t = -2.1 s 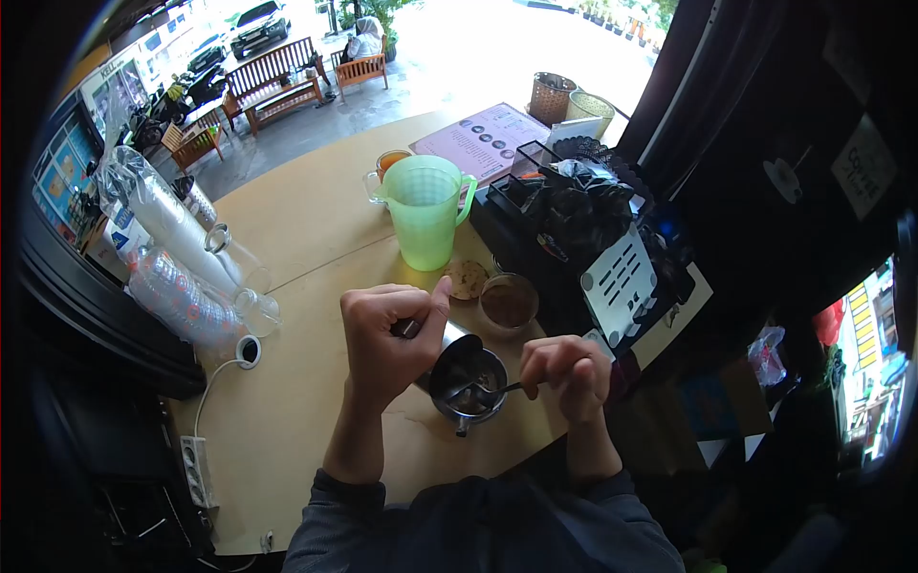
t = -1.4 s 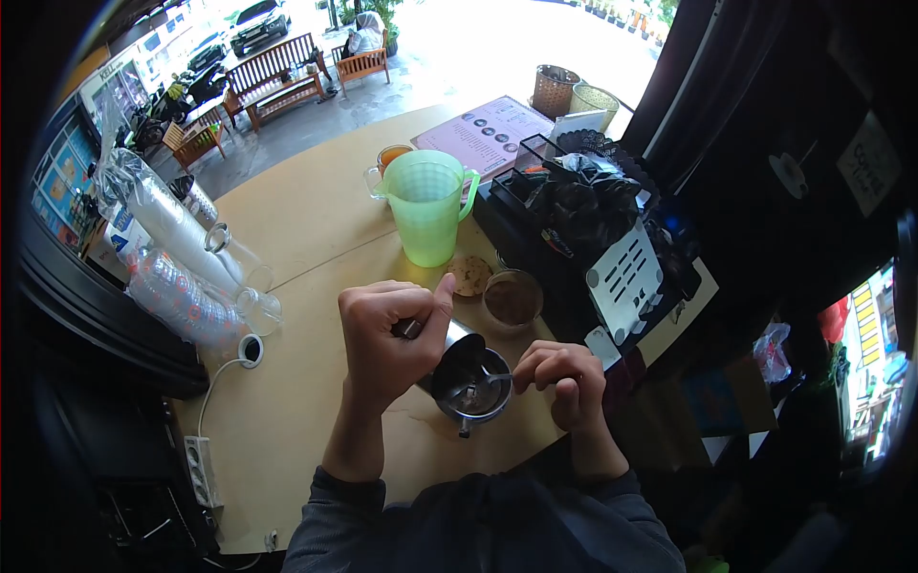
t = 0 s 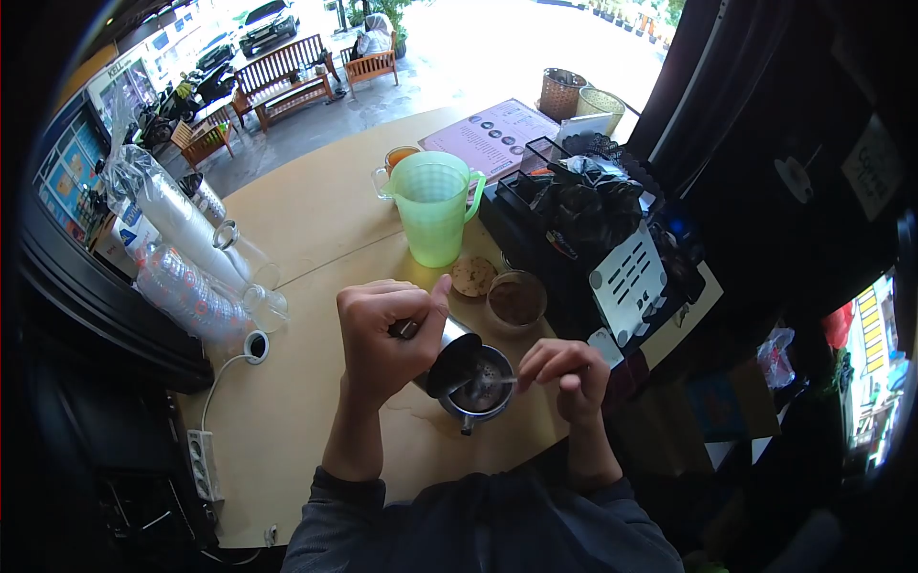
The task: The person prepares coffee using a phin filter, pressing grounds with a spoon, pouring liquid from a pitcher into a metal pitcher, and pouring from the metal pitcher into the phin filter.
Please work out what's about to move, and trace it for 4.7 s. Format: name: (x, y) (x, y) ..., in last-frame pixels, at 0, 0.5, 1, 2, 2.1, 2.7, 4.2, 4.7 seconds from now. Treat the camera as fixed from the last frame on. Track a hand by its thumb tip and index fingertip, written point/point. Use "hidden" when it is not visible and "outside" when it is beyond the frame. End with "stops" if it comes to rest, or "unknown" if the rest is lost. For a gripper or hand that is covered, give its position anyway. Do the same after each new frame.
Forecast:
small steel pitcher: (448, 357) (449, 349) (395, 341) (384, 407) stops
metal spoon: (503, 380) (500, 383) (488, 381) (495, 384) (498, 384) (506, 377) (499, 395) (425, 352)
metal phin filter: (478, 385) (478, 385) (478, 385) (478, 385) (478, 385) (476, 383) (457, 361) (389, 333)
left hand: (443, 281)/(411, 323) (433, 275)/(405, 322) (386, 281)/(370, 308) (456, 416)/(457, 329) (466, 443)/(492, 343) (459, 415)/(490, 338) (443, 404)/(466, 321) (387, 372)/(380, 291)
right hand: (567, 388)/(540, 380) (558, 402)/(533, 378) (535, 401)/(521, 384) (532, 411)/(519, 390) (537, 408)/(523, 387) (536, 394)/(529, 381) (545, 431)/(528, 378) (525, 404)/(544, 348)

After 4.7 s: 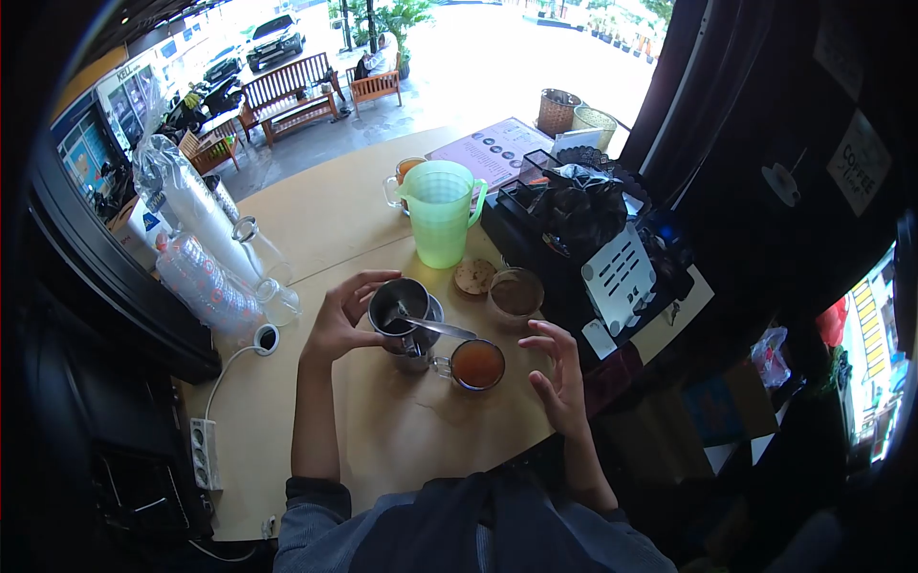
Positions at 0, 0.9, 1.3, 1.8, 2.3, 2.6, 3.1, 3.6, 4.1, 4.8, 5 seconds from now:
small steel pitcher: (413, 352) (413, 352) (413, 352) (389, 366) (352, 375) (346, 381) stops
metal spoon: (435, 325) (432, 342) (432, 340) (412, 334) (369, 337) stops
metal phin filter: (402, 311) (401, 328) (400, 329) (378, 337) (338, 353) stops
glass mug of coffee: (476, 365) (476, 365) (476, 367) (473, 365) (444, 339) (419, 315) (389, 276) (370, 240) (366, 217) (368, 204) (369, 204)
left hand: (398, 347)/(395, 274) (399, 369)/(401, 289) (398, 368)/(404, 296) (379, 374)/(373, 309) (338, 388)/(327, 333) (308, 378)/(309, 328) (300, 343)/(312, 347) (293, 341)/(301, 344) (292, 341)/(299, 345) unknown
right hand: (525, 375)/(541, 325) (472, 411)/(496, 337) (465, 400)/(492, 336) (460, 393)/(483, 340) (435, 370)/(454, 316) (412, 347)/(431, 292) (384, 304)/(402, 257) (366, 260)/(382, 224) (356, 235)/(378, 200) (355, 219)/(378, 189) (355, 219)/(379, 189)

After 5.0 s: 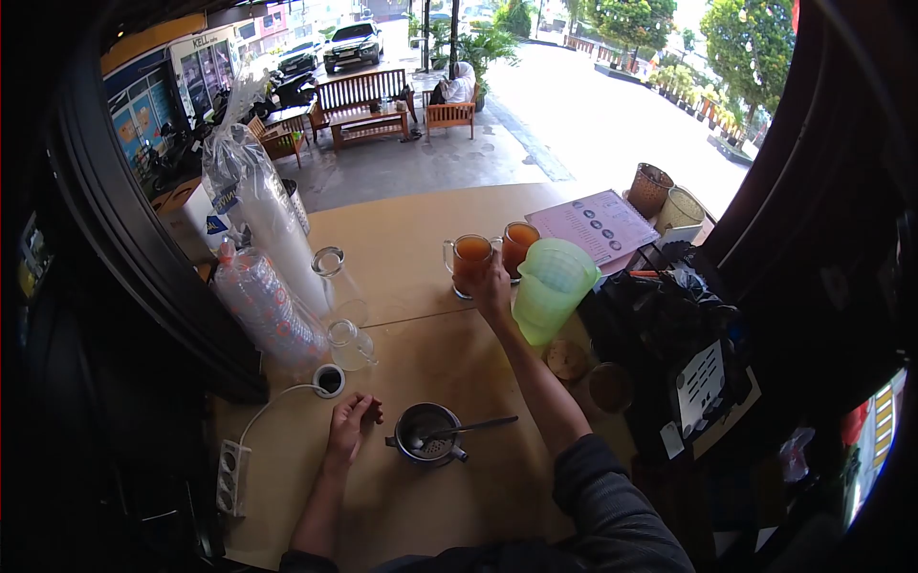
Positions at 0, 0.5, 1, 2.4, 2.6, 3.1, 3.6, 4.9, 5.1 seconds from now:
small steel pitcher: (430, 458) (430, 458) (453, 449) (469, 440) (469, 440) (491, 449) stops
metal spoon: (468, 427) (468, 427) (495, 417) (509, 401) stops
metal phin filter: (427, 433) (427, 433) (453, 424) (472, 413) (472, 411) (489, 441) (489, 441) (474, 416) (475, 418)
tall clear glass: (340, 285) (340, 285) (340, 285) (342, 274) (350, 267) (534, 394) (642, 461) (578, 422) (579, 420)
left hand: (366, 395)/(374, 401) (377, 438)/(404, 403) (445, 462)/(436, 402) (346, 256)/(317, 242) (319, 245)/(293, 241) (437, 408)/(456, 404) (586, 465)/(582, 431) (504, 436)/(452, 367) (505, 437)/(449, 367)
right hand: (454, 276)/(485, 249) (477, 349)/(494, 308) (479, 466)/(477, 409) (474, 449)/(482, 386) (475, 449)/(482, 390) (589, 523)/(635, 412) (629, 497)/(684, 425) (548, 444)/(588, 391) (548, 443)/(589, 388)

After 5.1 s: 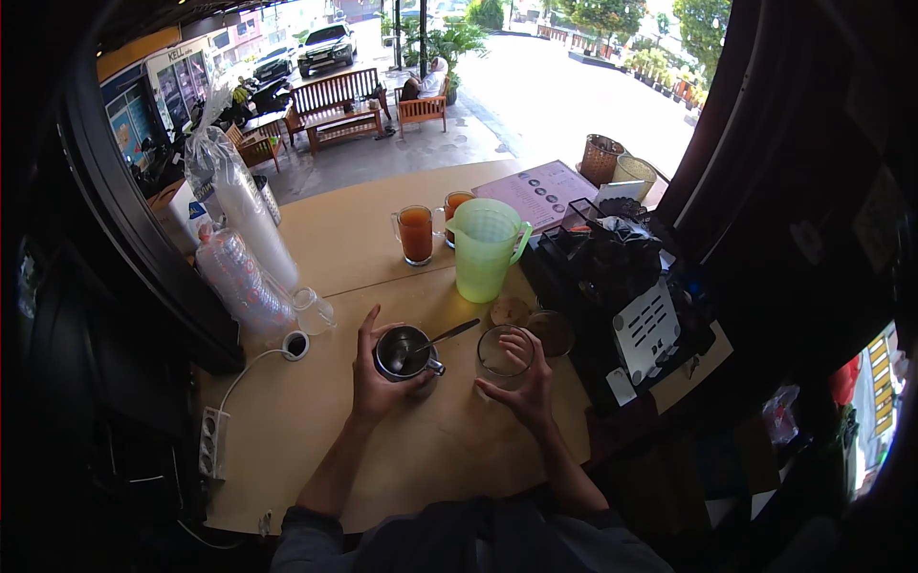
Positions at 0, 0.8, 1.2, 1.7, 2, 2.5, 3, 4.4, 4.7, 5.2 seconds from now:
metal spoon: (439, 338) (538, 327) (580, 336) (569, 346) (571, 344) (578, 352) (618, 365) (573, 324) (566, 313) (558, 310)
metal phin filter: (403, 352) (484, 336) (512, 337) (515, 341) (516, 342) (515, 343) stops
tall clear glass: (505, 357) (501, 392) stops
left hand: (433, 372)/(379, 307) (514, 370)/(452, 265) (534, 370)/(501, 272) (536, 377)/(509, 296) (533, 381)/(515, 300) (531, 384)/(514, 308) (529, 391)/(506, 304) (385, 354)/(380, 360) (377, 345)/(378, 362) (378, 345)/(377, 364)
right hand: (478, 381)/(515, 327) (563, 341)/(558, 302) (609, 334)/(599, 330) (611, 376)/(609, 363) (612, 371)/(609, 362) (629, 394)/(619, 373) (664, 394)/(653, 379) (580, 312)/(580, 319) (567, 303)/(571, 312) (557, 299)/(565, 308)

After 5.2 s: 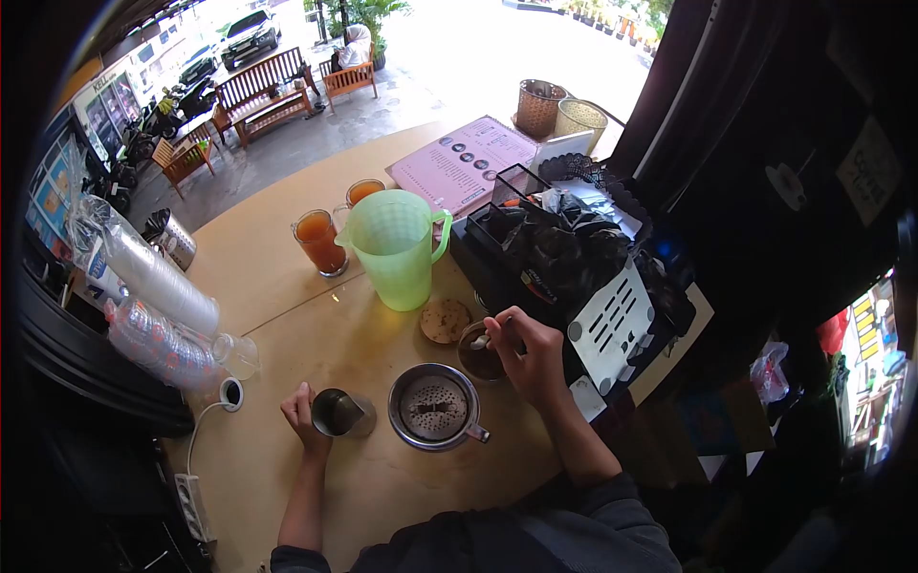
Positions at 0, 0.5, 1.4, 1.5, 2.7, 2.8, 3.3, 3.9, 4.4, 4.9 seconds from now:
small steel pitcher: (341, 414) (342, 415) (346, 408) (346, 407) (332, 396) (326, 387) (359, 375) (403, 378) (400, 383) (389, 376)
metal spoon: (489, 341) (480, 336) (564, 379) (552, 399) (462, 421) (469, 418) (479, 417) (494, 428) (486, 426) (475, 425)
left hand: (303, 387)/(309, 407) (305, 389)/(306, 399) (307, 385)/(312, 400) (307, 385)/(314, 399) (293, 360)/(284, 390) (280, 345)/(270, 381) (345, 285)/(333, 337) (402, 298)/(372, 343) (404, 305)/(363, 357) (381, 300)/(361, 334)
right hand: (487, 322)/(500, 330) (483, 321)/(490, 328) (660, 392)/(624, 385) (662, 416)/(623, 403) (497, 447)/(496, 444) (514, 441)/(511, 437) (539, 431)/(525, 427) (583, 426)/(555, 418) (570, 429)/(542, 418) (540, 466)/(526, 448)

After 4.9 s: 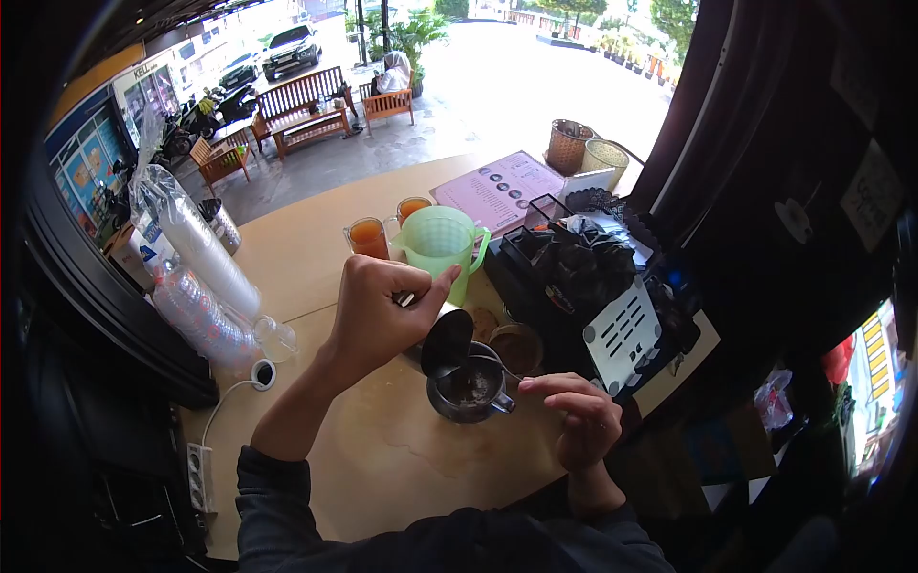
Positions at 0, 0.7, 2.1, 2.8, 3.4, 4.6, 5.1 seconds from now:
small steel pitcher: (442, 340) (448, 348) (447, 343) (449, 331) (452, 347) (456, 351) (445, 360)
metal spoon: (511, 374) (485, 373) (477, 370) (486, 362) (488, 372) stops
left hand: (448, 273)/(427, 300) (461, 279)/(427, 315) (461, 287)/(423, 320) (488, 304)/(422, 327) (485, 298)/(433, 323) (494, 316)/(437, 334) (464, 306)/(413, 339)
right hand: (560, 409)/(549, 397) (558, 393)/(515, 380) (537, 399)/(506, 383) (545, 387)/(512, 376) (537, 394)/(515, 388) stops

